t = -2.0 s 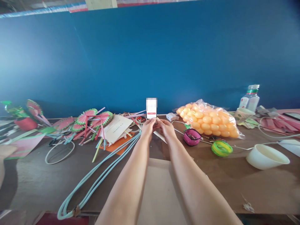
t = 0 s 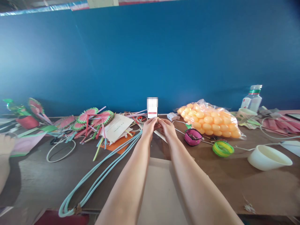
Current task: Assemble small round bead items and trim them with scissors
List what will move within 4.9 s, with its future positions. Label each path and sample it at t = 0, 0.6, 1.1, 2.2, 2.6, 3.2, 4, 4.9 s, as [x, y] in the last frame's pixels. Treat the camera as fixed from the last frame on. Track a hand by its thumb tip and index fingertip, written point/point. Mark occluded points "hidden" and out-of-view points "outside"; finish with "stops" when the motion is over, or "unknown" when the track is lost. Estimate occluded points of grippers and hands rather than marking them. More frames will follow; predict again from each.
left hand: [158, 117]/[158, 118] [158, 117]/[158, 117] [156, 116]/[157, 116] [159, 116]/[159, 116] [155, 116]/[156, 119] [154, 117]/[154, 120] [154, 117]/[154, 120] [150, 118]/[150, 119]
right hand: [158, 118]/[157, 120] [159, 118]/[158, 120] [159, 118]/[158, 120] [160, 117]/[159, 120] [167, 115]/[166, 117] [185, 123]/[185, 125] [195, 137]/[192, 138] [155, 119]/[156, 120]

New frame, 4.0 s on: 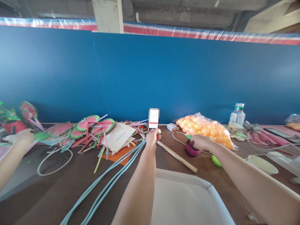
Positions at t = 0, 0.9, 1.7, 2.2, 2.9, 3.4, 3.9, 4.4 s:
left hand: [158, 127]/[157, 130] [153, 128]/[154, 129] [152, 129]/[154, 129] [152, 128]/[154, 129] [154, 129]/[154, 129] [154, 128]/[156, 129] [158, 127]/[158, 129] [158, 128]/[158, 129]
right hand: [196, 147]/[193, 148] [159, 129]/[160, 130] [160, 131]/[161, 128] [161, 128]/[162, 129] [160, 130]/[163, 129] [160, 130]/[162, 130] stops

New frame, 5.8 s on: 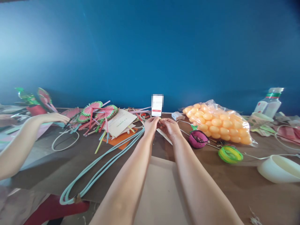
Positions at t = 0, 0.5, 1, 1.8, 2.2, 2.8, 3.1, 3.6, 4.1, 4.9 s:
hammer with wooden handle: [166, 137] [166, 137] [166, 137] [166, 137] [173, 141] [179, 139] stops
small yellow round bead item: [159, 118] [160, 119] [159, 118] [157, 119] [154, 120] [152, 121] stops
left hand: [159, 116]/[160, 118] [159, 118]/[161, 120] [159, 116]/[160, 118] [159, 116]/[159, 119] [150, 117]/[151, 118] [148, 118]/[148, 119] stops
right hand: [158, 119]/[162, 121] [158, 120]/[162, 121] [159, 117]/[163, 121] [157, 118]/[160, 120] [159, 134]/[162, 131] [161, 122]/[161, 118] [160, 123]/[159, 120] stops

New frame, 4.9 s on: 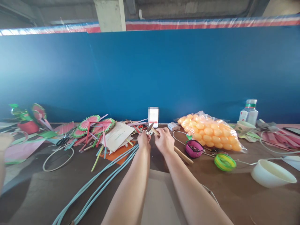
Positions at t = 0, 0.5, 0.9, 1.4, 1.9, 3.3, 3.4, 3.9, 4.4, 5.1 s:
hammer with wooden handle: [176, 149] [175, 150] [176, 154] [162, 147] stops
small yellow round bead item: [149, 134] [148, 135] [147, 134] [152, 129] [157, 129] stops
left hand: [145, 130]/[146, 131] [144, 130]/[145, 131] [144, 129]/[144, 130] [147, 127]/[149, 128] [155, 127]/[156, 128] stops
right hand: [156, 134]/[155, 132] [156, 136]/[155, 133] [159, 141]/[158, 138] [158, 134]/[156, 133] [156, 129]/[156, 128] unknown

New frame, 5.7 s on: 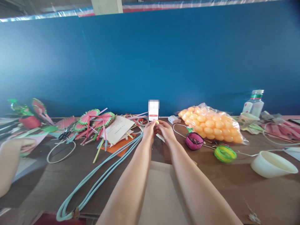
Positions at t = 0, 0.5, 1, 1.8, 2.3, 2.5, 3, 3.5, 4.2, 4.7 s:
hammer with wooden handle: [161, 138] [161, 138] [161, 138] [161, 138] [161, 138] [161, 138] [170, 142] [179, 140] stops
small yellow round bead item: [157, 122] [156, 123] [157, 122] [157, 124] [156, 122] [156, 122] [153, 124] [149, 125] stops
left hand: [156, 118]/[156, 121] [154, 117]/[156, 122] [155, 118]/[157, 121] [155, 119]/[156, 123] [154, 118]/[155, 122] [154, 118]/[155, 121] [149, 120]/[151, 123] [146, 122]/[146, 123] [144, 123]/[145, 123] [144, 124]/[145, 124]
right hand: [155, 123]/[156, 121] [154, 123]/[155, 121] [155, 123]/[156, 121] [162, 121]/[162, 119] [166, 118]/[165, 117] [165, 123]/[164, 122] [161, 137]/[162, 134] [161, 124]/[160, 121] [161, 127]/[158, 124] [160, 127]/[158, 124]

